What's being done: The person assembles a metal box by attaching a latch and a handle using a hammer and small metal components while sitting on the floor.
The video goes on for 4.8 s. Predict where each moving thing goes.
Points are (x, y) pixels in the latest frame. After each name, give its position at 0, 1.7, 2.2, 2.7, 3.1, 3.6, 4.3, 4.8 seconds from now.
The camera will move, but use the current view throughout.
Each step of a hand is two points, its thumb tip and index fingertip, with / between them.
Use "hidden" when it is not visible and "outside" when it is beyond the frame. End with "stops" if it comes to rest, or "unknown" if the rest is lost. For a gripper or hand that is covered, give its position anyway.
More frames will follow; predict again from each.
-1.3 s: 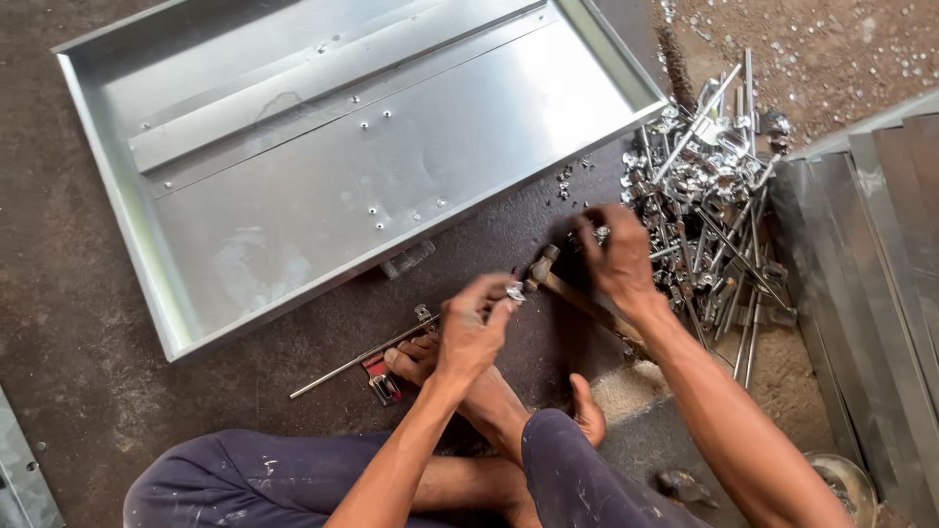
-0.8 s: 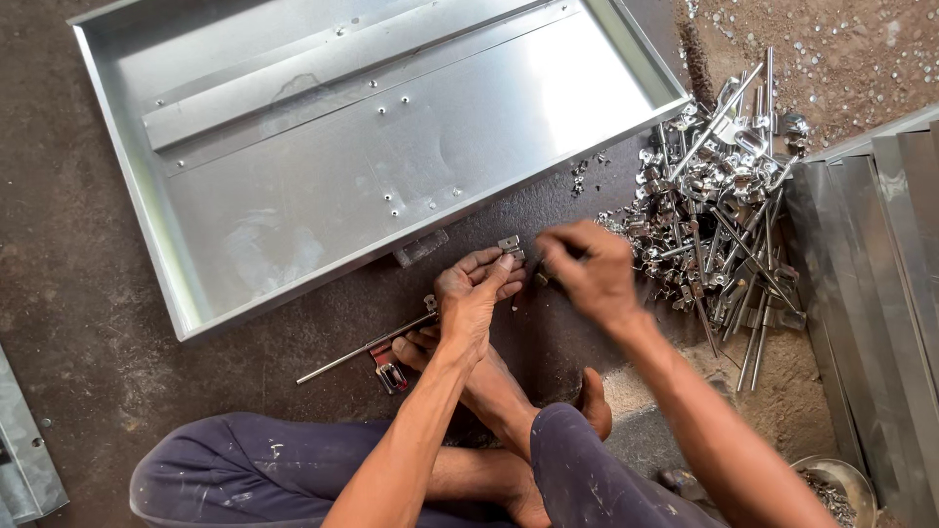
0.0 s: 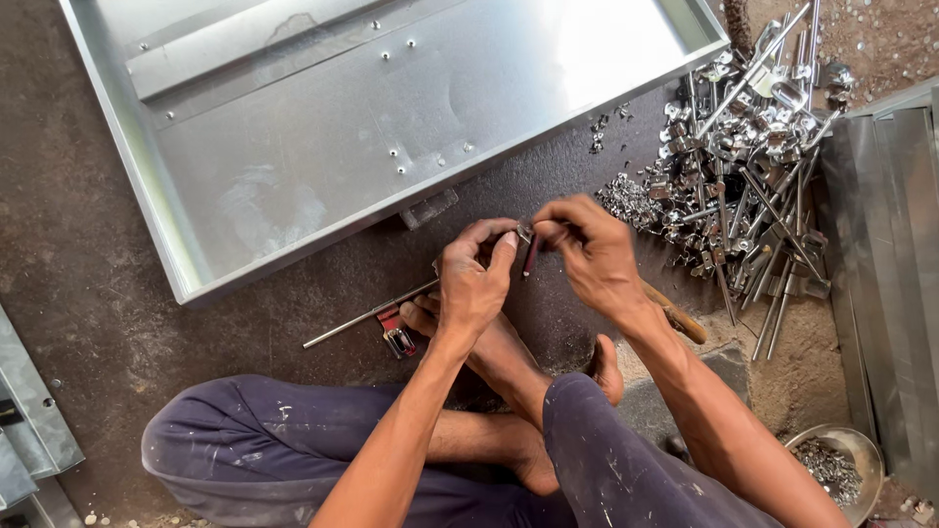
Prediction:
shallow sheet-metal tray panel: (381, 85) hidden (257, 27) (336, 43) (427, 72) (412, 18) (412, 74) (418, 64)
wooden-handled hammer: (653, 299) (653, 299) (653, 299) (653, 299) (653, 299) (625, 271) (604, 250) (497, 226)
small shiny metal bracket: (524, 233) outside (263, 13) (340, 118) hidden hidden hidden hidden
right hand: (537, 228)/(535, 219) outside outside (424, 129)/(399, 85) (487, 207)/(488, 209) (483, 143)/(481, 131) (628, 293)/(651, 262) (531, 283)/(530, 287)

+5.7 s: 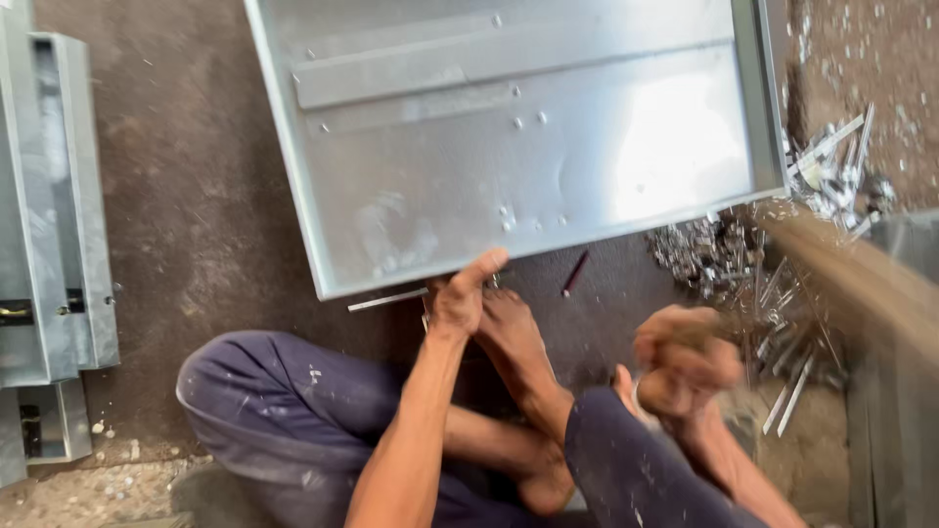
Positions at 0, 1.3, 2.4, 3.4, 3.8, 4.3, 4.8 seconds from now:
shallow sheet-metal tray panel: (522, 117) (535, 75) (527, 60) (435, 12) (455, 28) outside (540, 114)
wooden-handled hammer: (792, 271) (671, 314) stops
grey metal anvil block: hidden hidden (506, 243) (485, 288) stops
left hand: (502, 264)/(487, 236) (467, 169)/(466, 175) (479, 230)/(465, 210) outside outside (507, 2)/outside (510, 267)/(514, 264)
right hand: (653, 339)/(640, 341) (488, 321)/(491, 264) (566, 230)/(553, 217) (504, 214)/(490, 217) outside outside (637, 234)/(603, 222)

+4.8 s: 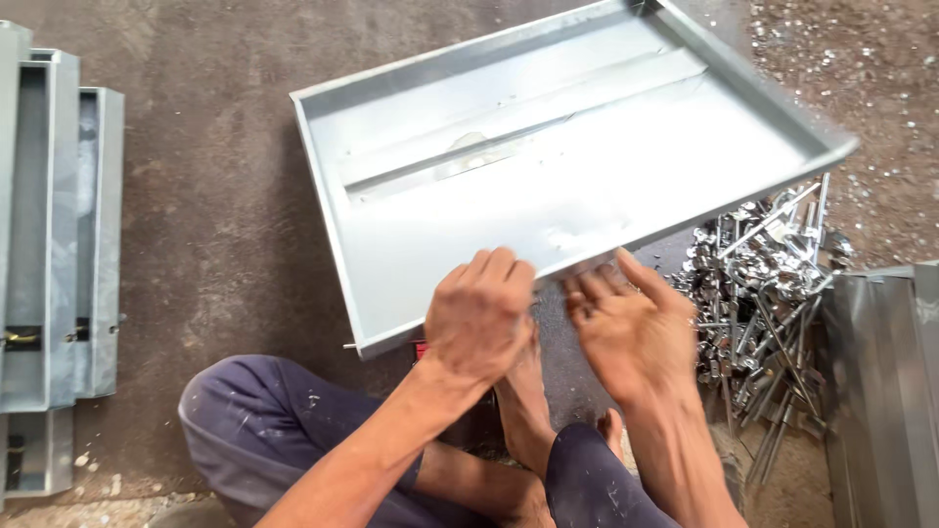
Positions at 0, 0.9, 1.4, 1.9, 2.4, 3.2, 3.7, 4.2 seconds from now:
shallow sheet-metal tray panel: (540, 158) (537, 141) (509, 151) (506, 169) (516, 162) (518, 152) (523, 160) (461, 91)
wooden-handled hammer: (653, 333) (653, 333) (653, 333) (621, 340) (563, 344) (627, 341) (636, 364) (640, 370)
left hand: (511, 290)/(514, 287) (475, 237)/(449, 211) (396, 257)/(362, 248) (385, 262)/(346, 258) (387, 250)/(346, 241) (383, 253)/(339, 247) (435, 335)/(443, 236) (478, 281)/(488, 246)
right hand: (623, 263)/(595, 254) (572, 242)/(587, 255) (604, 303)/(610, 297) (641, 370)/(658, 358) (594, 388)/(584, 391) (627, 371)/(623, 375) (656, 414)/(671, 411) (523, 405)/(518, 380)

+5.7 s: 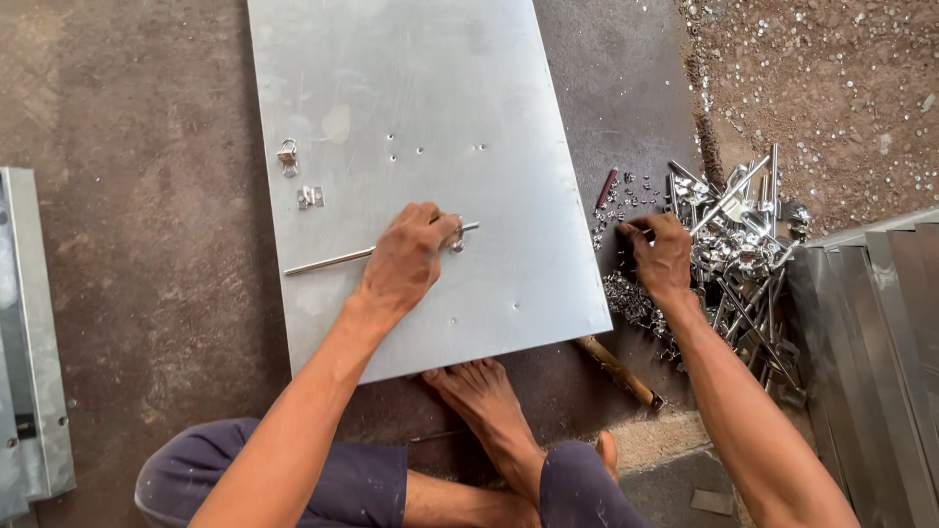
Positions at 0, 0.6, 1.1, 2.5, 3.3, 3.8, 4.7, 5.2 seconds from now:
shallow sheet-metal tray panel: (418, 161) (418, 161) (418, 161) (418, 161) (418, 161) (418, 161) (563, 23) (437, 170)
steel bolt rod with red hasp: (379, 251) (417, 185) (362, 156) (349, 215) (349, 208) (355, 205) (444, 282) (493, 323)
left hand: (454, 237)/(462, 221) (487, 190)/(495, 190) (437, 147)/(442, 149) (402, 207)/(398, 194) (400, 202)/(404, 195) (380, 223)/(380, 190) (521, 262)/(634, 95) (384, 395)/(412, 368)
right hand: (626, 228)/(629, 225) (634, 224)/(639, 215) (622, 243)/(617, 249) (406, 189)/(417, 180) (409, 205)/(434, 177) (415, 206)/(417, 187) (691, 78)/(653, 85) (496, 231)/(459, 232)

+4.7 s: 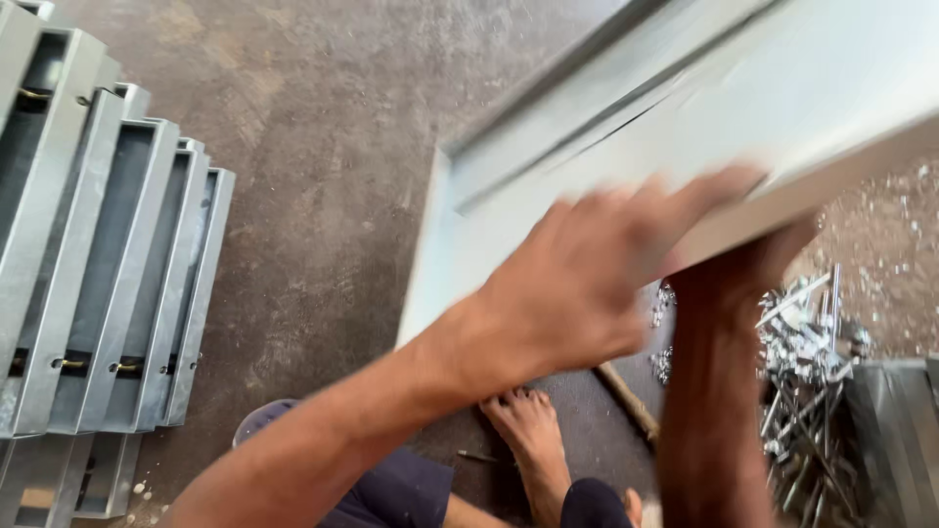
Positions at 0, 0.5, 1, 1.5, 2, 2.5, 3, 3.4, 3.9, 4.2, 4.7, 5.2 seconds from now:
shallow sheet-metal tray panel: (660, 139) (521, 228) (500, 210) (495, 145) (476, 229) (466, 246) (481, 243) (480, 242) (486, 249) (492, 258) (487, 265) (495, 240)
wooden-handled hammer: (625, 399) (625, 399) (625, 399) (625, 399) (625, 399) (640, 439) (558, 298) (543, 270) (574, 240) (579, 265) (595, 266) (573, 259)
steel bolt rod with red hasp: (516, 316) (555, 360) (545, 329) (515, 237) (505, 363) (509, 381) (500, 387) (501, 385) (505, 384) (510, 395) (518, 398) (518, 373)
left hand: (624, 285)/(715, 188) (473, 394)/(503, 372) (471, 263)/(484, 248) (437, 185)/(462, 169) (431, 292)/(458, 279) (429, 305)/(456, 292) (424, 309)/(451, 296) (428, 301)/(455, 289) (434, 303)/(462, 292) (437, 302)/(464, 291) (445, 308)/(473, 298) (463, 304)/(492, 296)
right hand: (745, 184)/(716, 185) (564, 283)/(532, 280) (568, 267)/(535, 271) (481, 257)/(517, 234) (609, 403)/(639, 372) (679, 509)/(683, 504) (589, 377)/(589, 405) (577, 359)/(575, 389) (609, 351)/(597, 378) (602, 355)/(596, 381) (598, 376)/(624, 363) (599, 356)/(618, 345)

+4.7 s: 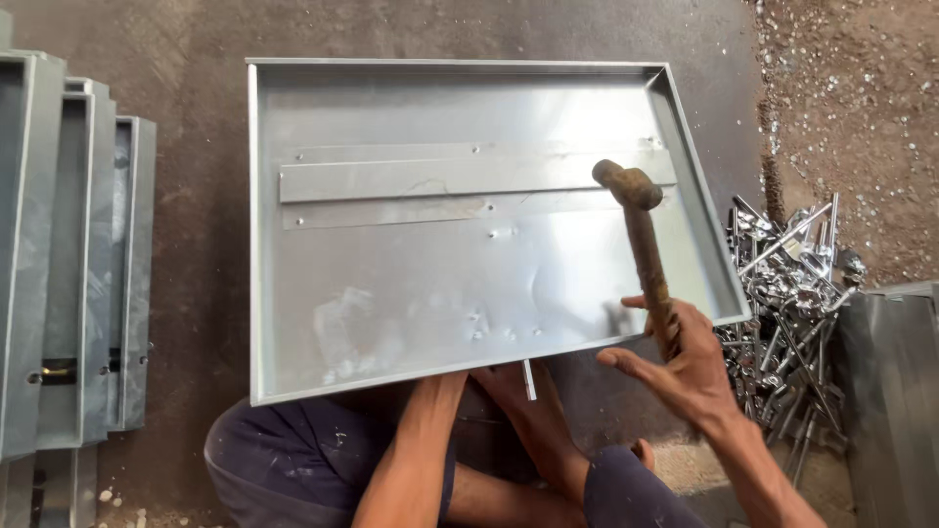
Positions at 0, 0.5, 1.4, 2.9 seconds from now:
shallow sheet-metal tray panel: (484, 223) (495, 194) (500, 180) (509, 210)
wooden-handled hammer: (650, 271) (594, 243) (567, 285) (643, 482)
steel bolt rod with red hasp: (528, 380) (527, 353) (534, 370) (534, 370)
left hand: (439, 273)/(470, 259) (459, 268)/(491, 257) (479, 333)/(529, 249) (475, 351)/(517, 276)
right hand: (616, 351)/(644, 334) (613, 322)/(635, 311) (605, 322)/(611, 344) (653, 477)/(656, 483)

